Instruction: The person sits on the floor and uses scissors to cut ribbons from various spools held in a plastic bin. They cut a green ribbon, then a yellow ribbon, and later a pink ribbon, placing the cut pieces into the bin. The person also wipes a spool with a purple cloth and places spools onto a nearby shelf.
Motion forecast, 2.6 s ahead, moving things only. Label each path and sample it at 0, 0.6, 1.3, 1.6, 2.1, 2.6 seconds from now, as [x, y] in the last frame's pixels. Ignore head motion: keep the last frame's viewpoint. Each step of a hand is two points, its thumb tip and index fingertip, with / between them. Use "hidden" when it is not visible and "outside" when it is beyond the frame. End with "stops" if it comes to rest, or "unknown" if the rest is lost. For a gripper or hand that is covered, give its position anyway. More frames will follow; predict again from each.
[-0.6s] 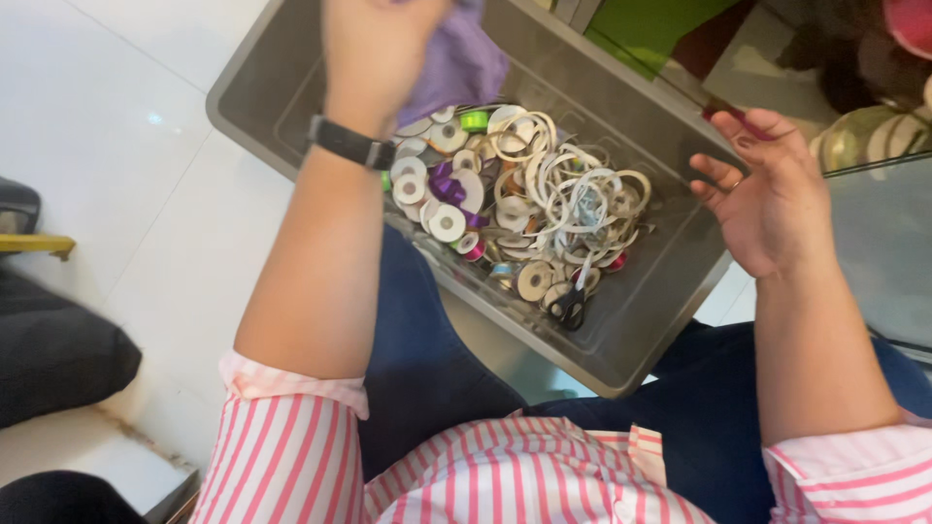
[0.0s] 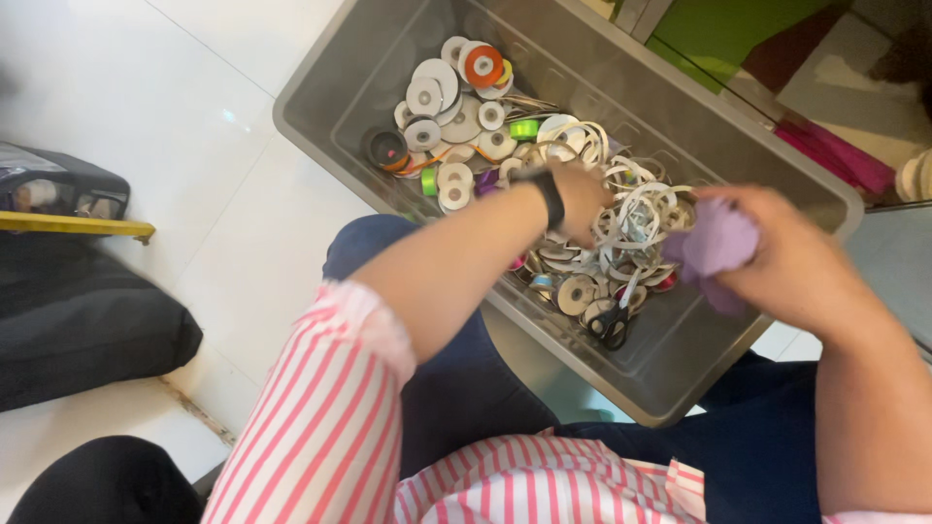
purple cloth: [714, 250] [677, 303] [669, 300] [682, 278] [707, 249] [688, 307]
black ribbon spool with white sides: [434, 84] [436, 92] [490, 124] [522, 165] [802, 186] [813, 276]
left hand: [590, 245]/[610, 198] [433, 76]/[420, 70] [534, 177]/[512, 137] [543, 209]/[544, 178] [715, 177]/[741, 121] [764, 238]/[774, 145]
right hand: [722, 288]/[697, 201] [696, 341]/[649, 272] [690, 327]/[638, 269] [675, 299]/[673, 232] [719, 245]/[726, 193] [856, 190]/[762, 198]

